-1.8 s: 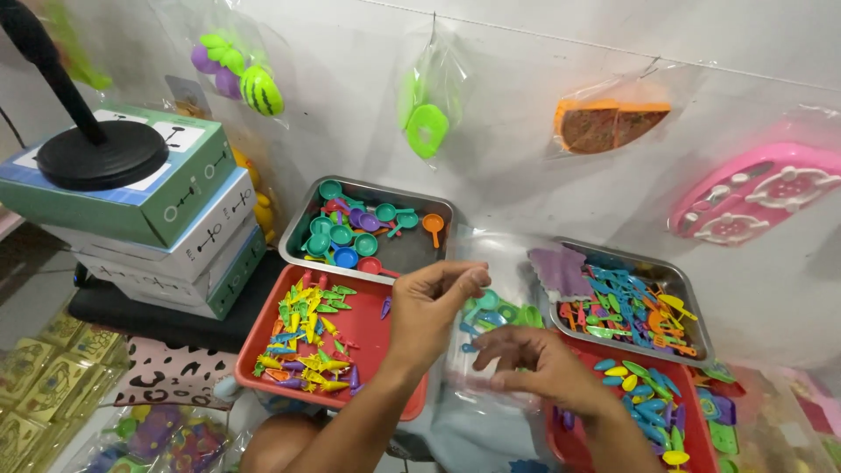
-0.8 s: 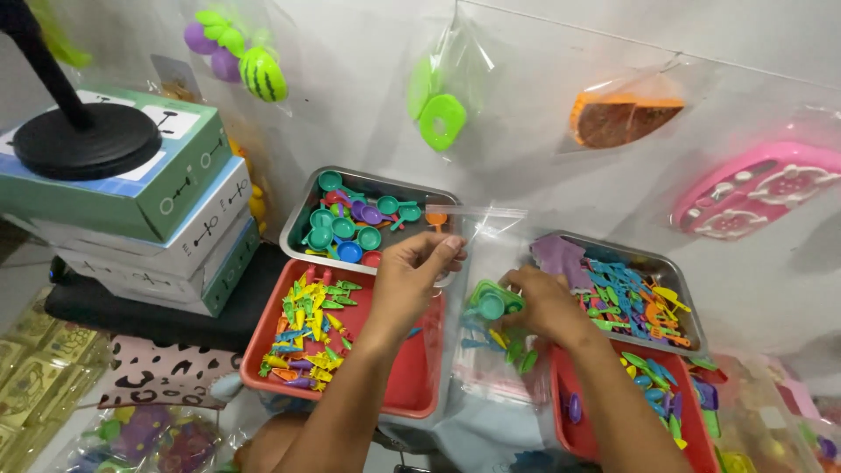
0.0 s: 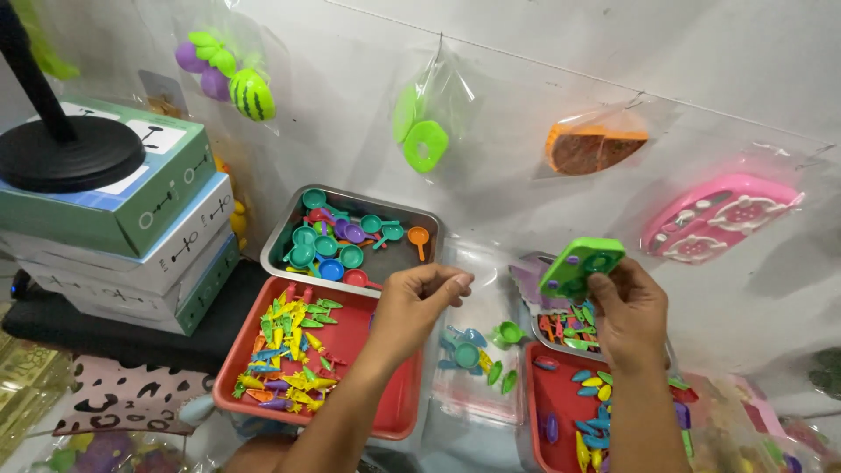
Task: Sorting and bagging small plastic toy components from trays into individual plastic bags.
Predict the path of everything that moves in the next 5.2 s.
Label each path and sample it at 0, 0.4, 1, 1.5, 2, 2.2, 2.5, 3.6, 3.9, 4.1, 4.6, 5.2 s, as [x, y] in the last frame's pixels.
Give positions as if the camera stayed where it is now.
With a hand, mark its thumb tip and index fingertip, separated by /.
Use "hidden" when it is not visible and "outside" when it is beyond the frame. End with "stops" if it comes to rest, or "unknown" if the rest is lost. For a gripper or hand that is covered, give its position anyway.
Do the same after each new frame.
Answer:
clear plastic zip bag: [470, 305] [511, 351] [508, 360] [506, 357] [507, 364] [505, 364] [505, 364] [509, 354] [505, 353] [505, 352] stops
green toy stove: [580, 268] [592, 290] [599, 300] [580, 309] [578, 309] [578, 311] [576, 316] [582, 318] [566, 317] [567, 319] [561, 319] [547, 331]
left hand: [464, 281]/[470, 280] [512, 336]/[517, 328] [512, 338]/[518, 332] [508, 334]/[511, 323] [511, 335]/[515, 309] [510, 338]/[510, 311] [513, 336]/[518, 320] [507, 322]/[518, 304] [502, 312]/[513, 291] [504, 317]/[512, 294] [503, 313]/[510, 290] [486, 300]/[502, 287]
right hand: [594, 275]/[601, 256] [586, 315]/[605, 281] [570, 327]/[581, 297] [559, 320]/[563, 280] [560, 313]/[559, 280] [561, 313]/[560, 280] [555, 320]/[555, 285] [527, 339]/[533, 293] [520, 345]/[528, 305] [531, 337]/[530, 307] [545, 323]/[542, 304] [527, 333]/[525, 318]

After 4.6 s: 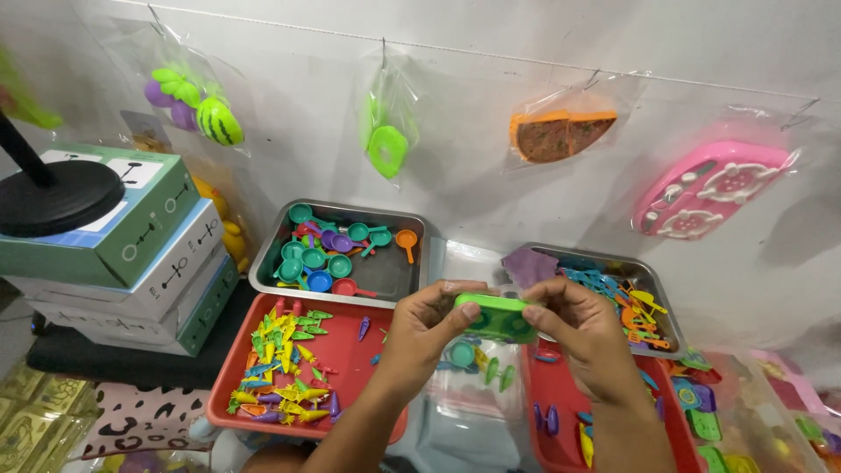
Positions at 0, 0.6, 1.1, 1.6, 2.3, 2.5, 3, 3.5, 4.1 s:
clear plastic zip bag: [486, 352] [482, 348] [508, 314] [518, 319] [524, 308] [530, 305] [533, 313] [520, 317] [489, 322]
green toy stove: [497, 318] [482, 331] [513, 302] [524, 316] [521, 320] [520, 323] [513, 350] [497, 339] [479, 323]
left hand: [477, 312]/[486, 287] [461, 300]/[477, 285] [483, 332]/[491, 317] [500, 346]/[503, 331] [503, 357]/[506, 336] [499, 352]/[504, 339] [504, 362]/[512, 340] [492, 337]/[503, 322] [484, 322]/[488, 307]
right hand: [530, 317]/[525, 298] [513, 330]/[509, 314] [551, 314]/[557, 254] [552, 306]/[557, 300] [549, 302]/[549, 292] [535, 310]/[534, 301] [548, 304]/[551, 294] [549, 302]/[550, 287] [506, 319]/[504, 306]

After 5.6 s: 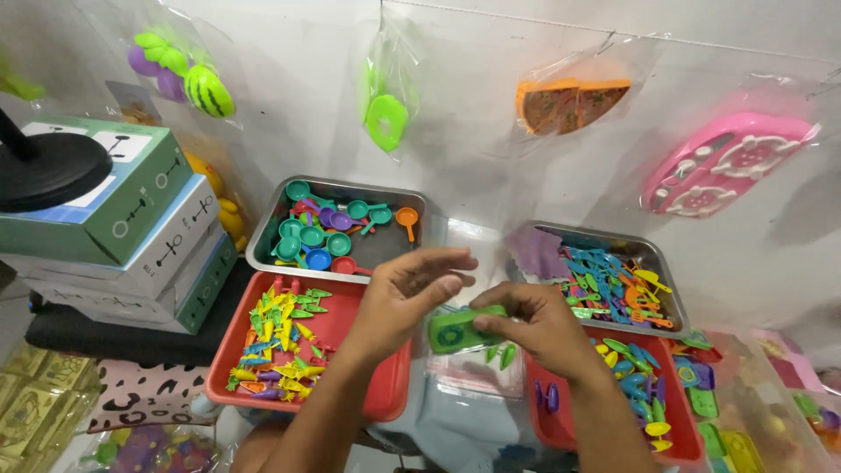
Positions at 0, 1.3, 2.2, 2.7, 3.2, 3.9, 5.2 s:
clear plastic zip bag: [476, 296] [392, 229] [482, 266] [513, 287] [519, 286] [499, 275] [530, 312]
green toy stove: [467, 330] [397, 286] [471, 322] [493, 342] [494, 351] [498, 343] [507, 367]
blue toy utensil set: hidden [443, 333] [609, 281] [592, 276] [539, 317] [534, 292] [643, 268]
left hand: [463, 281]/[470, 255] [389, 236]/[402, 222] [483, 247]/[498, 243] [518, 285]/[531, 279] [514, 287]/[530, 286] [518, 280]/[516, 277] [537, 318]/[547, 314]
right hand: [479, 328]/[475, 310] [456, 317]/[443, 305] [643, 281]/[647, 261] [631, 286]/[638, 271] [571, 315]/[561, 297] [535, 279]/[538, 257] [676, 297]/[693, 277]

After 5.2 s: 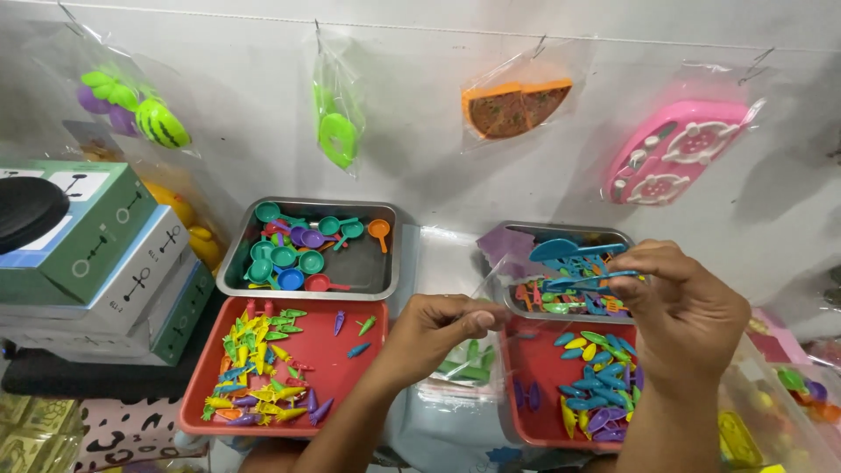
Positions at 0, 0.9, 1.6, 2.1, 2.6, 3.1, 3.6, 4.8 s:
clear plastic zip bag: [484, 315] [491, 322] [477, 309] [476, 308] [476, 305] [475, 309] [483, 301] [504, 271]
green toy stove: [465, 372] [465, 368] [455, 352] [453, 357] [457, 361] [456, 367] [464, 352] [471, 364]
blue toy utensil set: [578, 263] [517, 300] [489, 284] [480, 290] [478, 295] [472, 303] [489, 290] [480, 303]
left hand: [489, 320]/[502, 315] [487, 327]/[495, 323] [478, 314]/[477, 292] [478, 314]/[473, 296] [484, 321]/[478, 296] [480, 316]/[474, 299] [484, 341]/[487, 325] [484, 350]/[486, 332]
right hand: [611, 288]/[625, 267] [536, 318]/[543, 293] [498, 302]/[507, 289] [488, 292]/[492, 285] [494, 287]/[495, 274] [492, 285]/[492, 270] [512, 279]/[512, 265] [488, 304]/[489, 276]

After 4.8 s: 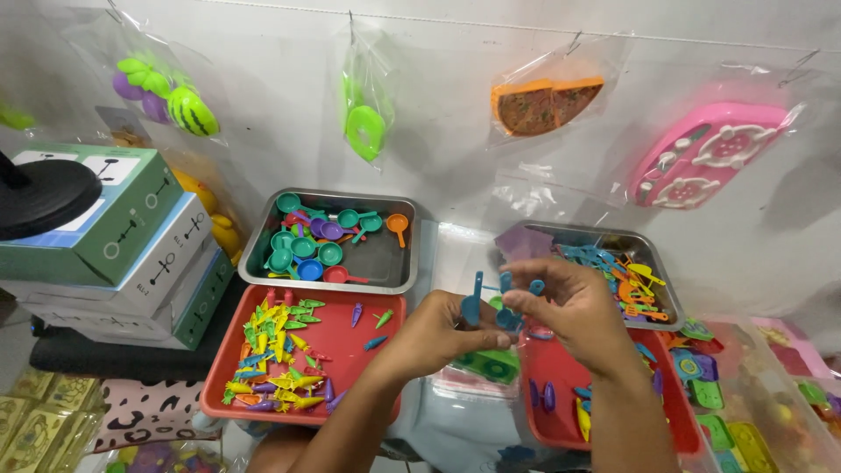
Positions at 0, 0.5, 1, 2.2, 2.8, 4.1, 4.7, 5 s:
clear plastic zip bag: [526, 269] [539, 265] [552, 265] [536, 255] [545, 255] [533, 271] stops
green toy stove: [489, 363] [489, 350] [492, 342] [487, 327] [496, 340] [494, 339] [491, 332] [490, 333]
blue toy utensil set: [499, 301] [497, 309] [506, 299] [501, 282] [509, 288] stops
left hand: [503, 349]/[504, 331] [502, 354]/[502, 325] [495, 358]/[495, 327] [489, 345]/[485, 310] [496, 354]/[496, 318] [496, 358]/[496, 300] [494, 350]/[497, 296] [496, 352]/[500, 304]
right hand: [509, 302]/[510, 274] [513, 290]/[515, 260] [510, 292]/[517, 276] [521, 301]/[519, 288] [508, 291]/[522, 260] [530, 285]/[535, 270] [529, 281]/[531, 260] [533, 278]/[536, 259]

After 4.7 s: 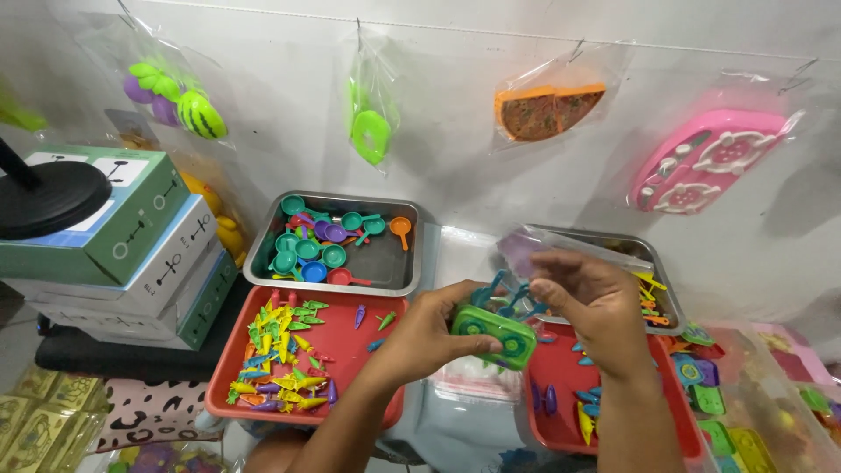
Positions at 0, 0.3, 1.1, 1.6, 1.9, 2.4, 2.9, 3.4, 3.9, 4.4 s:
clear plastic zip bag: [536, 279] [533, 282] [529, 290] [534, 289] [521, 272] [512, 282] [511, 281] [522, 282] [532, 278] [525, 276]
green toy stove: [494, 336] [493, 337] [493, 339] [487, 329] [482, 320] [480, 324] [483, 329] [485, 328] [495, 317] [493, 311]
blue toy utensil set: [510, 297] [511, 299] [507, 300] [495, 289] [496, 284] [479, 297] [480, 298] [497, 296] [496, 301] [496, 280]
left hand: [497, 354]/[500, 300] [499, 356]/[503, 308] [496, 355]/[497, 306] [493, 342]/[492, 295] [488, 334]/[484, 290] [484, 340]/[485, 300] [485, 345]/[484, 304] [486, 340]/[487, 302] [494, 354]/[495, 303] [491, 342]/[493, 293]
right hand: [532, 286]/[534, 265] [535, 283]/[539, 265] [521, 284]/[509, 273] [518, 298]/[512, 291] [522, 299]/[528, 258] [501, 302]/[497, 281] [493, 308]/[494, 285] [508, 288]/[511, 277] [529, 297]/[528, 282] [526, 297]/[527, 282]

